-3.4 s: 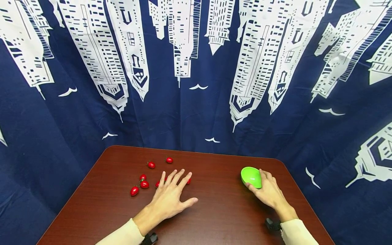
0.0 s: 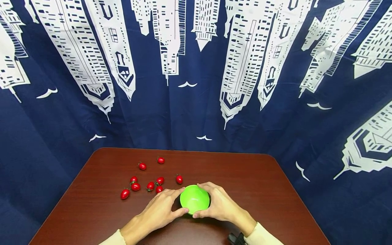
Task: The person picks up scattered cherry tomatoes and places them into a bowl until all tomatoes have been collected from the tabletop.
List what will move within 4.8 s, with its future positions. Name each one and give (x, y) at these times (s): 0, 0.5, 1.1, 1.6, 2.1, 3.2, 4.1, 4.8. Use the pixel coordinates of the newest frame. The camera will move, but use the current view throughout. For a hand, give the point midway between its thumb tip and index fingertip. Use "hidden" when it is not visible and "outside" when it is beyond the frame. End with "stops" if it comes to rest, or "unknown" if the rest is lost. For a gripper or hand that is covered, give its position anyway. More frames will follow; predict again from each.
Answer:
red cherry tomato: (179, 180) (179, 180) (179, 180) (179, 180) (178, 181) (173, 178) (180, 183) (189, 192)
left hand: (191, 198) (185, 199) (182, 188) (184, 177) (183, 182) (179, 179) (186, 186) (196, 194)

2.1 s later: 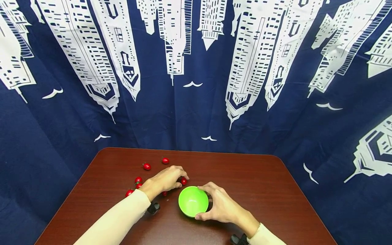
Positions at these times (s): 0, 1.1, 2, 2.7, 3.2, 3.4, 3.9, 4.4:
red cherry tomato: (183, 182) (178, 179) (185, 185) (195, 194) (194, 204) stops
left hand: (188, 183) (184, 180) (191, 187) (201, 196) (200, 194) (197, 192) (182, 188) (168, 190)

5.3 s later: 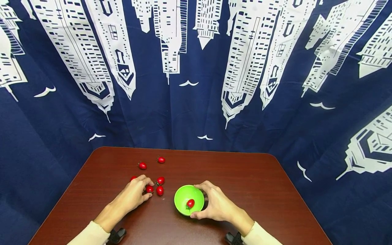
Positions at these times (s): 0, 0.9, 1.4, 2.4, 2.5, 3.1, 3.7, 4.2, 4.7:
red cherry tomato: (149, 189) (150, 187) (155, 183) (180, 184) (181, 184) (189, 187) (189, 188) (190, 199) (190, 199)
left hand: (157, 191) (157, 189) (161, 185) (187, 185) (189, 186) (196, 189) (197, 190) (195, 188) (187, 185)

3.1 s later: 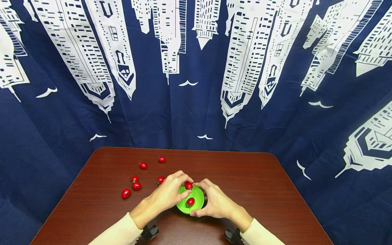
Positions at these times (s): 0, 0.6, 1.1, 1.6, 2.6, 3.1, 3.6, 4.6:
red cherry tomato: (189, 186) (189, 187) (190, 197) stops
left hand: (196, 187) (197, 188) (195, 187) (187, 183) (170, 187) (167, 192) (164, 197) (165, 195)

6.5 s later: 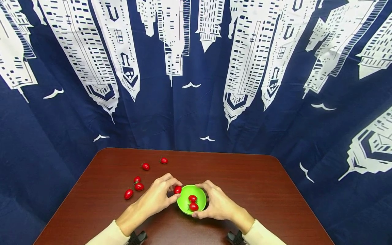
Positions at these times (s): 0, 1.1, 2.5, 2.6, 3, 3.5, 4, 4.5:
red cherry tomato: (178, 190) (186, 202) stops
left hand: (185, 191) (194, 192) (184, 183) (182, 183) (178, 181) (176, 181) (174, 181) (171, 183)

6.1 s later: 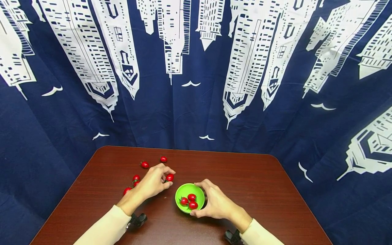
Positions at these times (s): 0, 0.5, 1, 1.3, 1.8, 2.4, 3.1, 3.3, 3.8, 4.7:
red cherry tomato: (170, 178) (175, 177) (180, 180) (182, 182) (184, 184) (186, 195) stops
left hand: (177, 179) (182, 179) (187, 181) (190, 183) (192, 186) (195, 187) (187, 185) (184, 183) (170, 182) (143, 183)

